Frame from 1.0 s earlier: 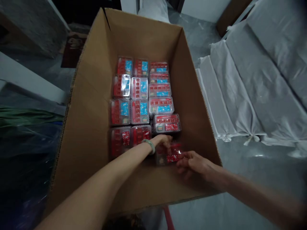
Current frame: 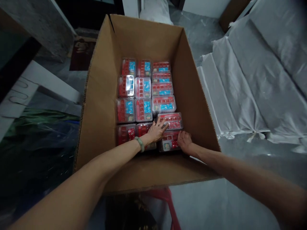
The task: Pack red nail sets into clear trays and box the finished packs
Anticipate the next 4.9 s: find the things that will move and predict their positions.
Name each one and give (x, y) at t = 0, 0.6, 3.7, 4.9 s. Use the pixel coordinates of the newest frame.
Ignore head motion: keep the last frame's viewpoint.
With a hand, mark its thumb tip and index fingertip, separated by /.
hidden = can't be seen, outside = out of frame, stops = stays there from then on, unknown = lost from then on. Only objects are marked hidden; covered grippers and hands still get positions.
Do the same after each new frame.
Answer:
closed clear pack of red nail set: (170, 141) (174, 147) hidden hidden
left hand: (166, 136)/(169, 125) (167, 146)/(170, 128) unknown

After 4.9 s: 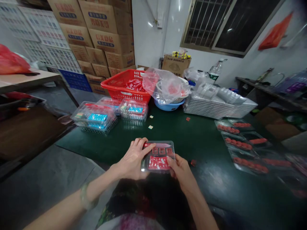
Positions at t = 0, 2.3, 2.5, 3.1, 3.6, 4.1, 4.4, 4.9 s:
lidded nail set pack with red card: (158, 157) (123, 142) stops
clear tray with blue card: (133, 108) (139, 110) (147, 117) (174, 152) (180, 155) (188, 159) stops
clear lid with red nail pieces: (249, 165) (249, 165) (249, 165) (250, 161) (238, 163) (196, 157) (177, 163) (186, 146)
right hand: (169, 158)/(165, 157) (148, 111)/(149, 115) (159, 121)/(161, 123) (243, 166)/(239, 161) (243, 175)/(242, 176) (202, 188)/(193, 180) (184, 197)/(174, 189) (207, 152)/(213, 139)

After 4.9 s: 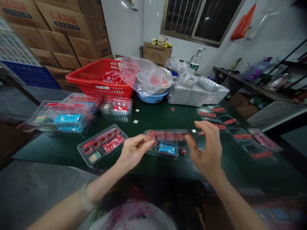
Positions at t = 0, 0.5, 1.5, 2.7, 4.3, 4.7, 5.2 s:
clear tray with blue card: (163, 147) (162, 145) (163, 137) (158, 135) (164, 119) (158, 120) (158, 120)
clear lid with red nail pieces: (170, 136) (162, 139) (165, 135) (160, 133) (164, 116) (157, 117) (157, 117)
left hand: (153, 142)/(154, 144) (154, 138)/(143, 142) (162, 148)/(167, 127) (162, 140)/(164, 126) (163, 125)/(163, 112) (140, 143)/(142, 135) unknown
right hand: (188, 138)/(192, 126) (175, 135)/(175, 132) (175, 145)/(173, 147) (171, 146)/(170, 148) (195, 151)/(193, 146) (193, 145)/(193, 144) (206, 127)/(205, 125)

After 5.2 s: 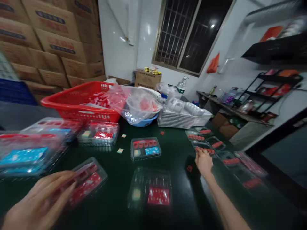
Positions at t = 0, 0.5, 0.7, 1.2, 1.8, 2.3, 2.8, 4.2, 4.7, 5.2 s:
lidded nail set pack with red card: (82, 181) (82, 181) (82, 181) (82, 181) (82, 181) (82, 181) (82, 181) (85, 184) (136, 152) (154, 138)
clear tray with red card: (150, 190) (150, 190) (150, 190) (150, 190) (150, 190) (158, 190) (160, 195) (150, 153) stops
clear lid with red nail pieces: (204, 150) (210, 156) (208, 155) (158, 220) (157, 185) (160, 186) (160, 193) (149, 147) stops
right hand: (198, 155)/(197, 152) (206, 162)/(202, 160) (204, 163)/(201, 162) outside (173, 180)/(172, 171) (171, 179)/(172, 171) (173, 181)/(172, 172) (176, 190)/(177, 180) (176, 190)/(175, 181) (176, 188)/(174, 179)

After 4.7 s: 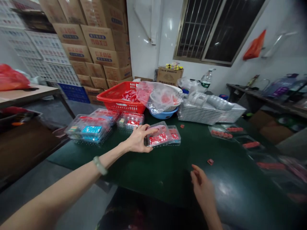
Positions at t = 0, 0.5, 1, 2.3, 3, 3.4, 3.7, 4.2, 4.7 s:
lidded nail set pack with red card: (158, 135) (173, 125) (182, 139) (172, 127) (168, 131) stops
clear tray with red card and pen: (130, 120) (130, 120) (130, 120) (130, 120) (133, 120) (133, 121) (131, 130) (134, 157) (146, 153)
stack of clear trays with blue cards: (130, 126) (130, 126) (130, 126) (130, 126) (134, 126) (133, 126) (130, 136) (134, 167) (135, 163)
left hand: (151, 149)/(158, 130) (172, 134)/(175, 122) (177, 152)/(186, 133) (168, 138)/(172, 123) (131, 130)/(139, 115) (133, 130)/(138, 116) (135, 140)/(136, 125) (133, 179)/(146, 145) (142, 169)/(154, 150)
right hand: (193, 173)/(193, 166) (192, 171)/(191, 165) (191, 148)/(187, 152) (191, 149)/(189, 148) (158, 148)/(158, 139) (143, 144)/(142, 137) (145, 151)/(145, 144) (151, 168)/(153, 161) (161, 168)/(162, 158)

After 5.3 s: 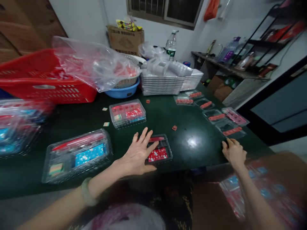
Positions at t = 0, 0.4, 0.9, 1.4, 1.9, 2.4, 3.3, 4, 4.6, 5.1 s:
clear tray with red card and pen: (154, 149) (152, 153) (152, 153) (152, 153) (152, 153) (152, 151) (149, 139) (152, 120) stops
clear lid with red nail pieces: (232, 132) (204, 147) (199, 161) (207, 195) (152, 156) (150, 145) (148, 134) (151, 116) stops
clear tray with blue card and pen: (78, 152) (78, 152) (78, 152) (78, 152) (78, 152) (78, 152) (82, 154) (128, 170) (145, 152) (145, 155)
clear lid with red nail pieces: (217, 118) (217, 118) (217, 118) (217, 118) (217, 118) (217, 118) (217, 118) (217, 118) (214, 116) (200, 144)
left hand: (154, 166)/(158, 143) (140, 160)/(142, 151) (137, 158)/(139, 150) (181, 198)/(193, 191) (138, 153)/(137, 144) (140, 145)/(138, 134) (87, 176)/(92, 138) (119, 183)/(131, 151) (144, 161)/(146, 141) (187, 172)/(194, 156)
right hand: (224, 142)/(226, 139) (195, 170)/(200, 158) (202, 180)/(197, 177) (211, 225)/(198, 208) (179, 146)/(184, 132) (164, 138)/(166, 133) (164, 150)/(164, 144) (150, 135)/(147, 131) (209, 123)/(207, 123) (208, 155)/(203, 146)

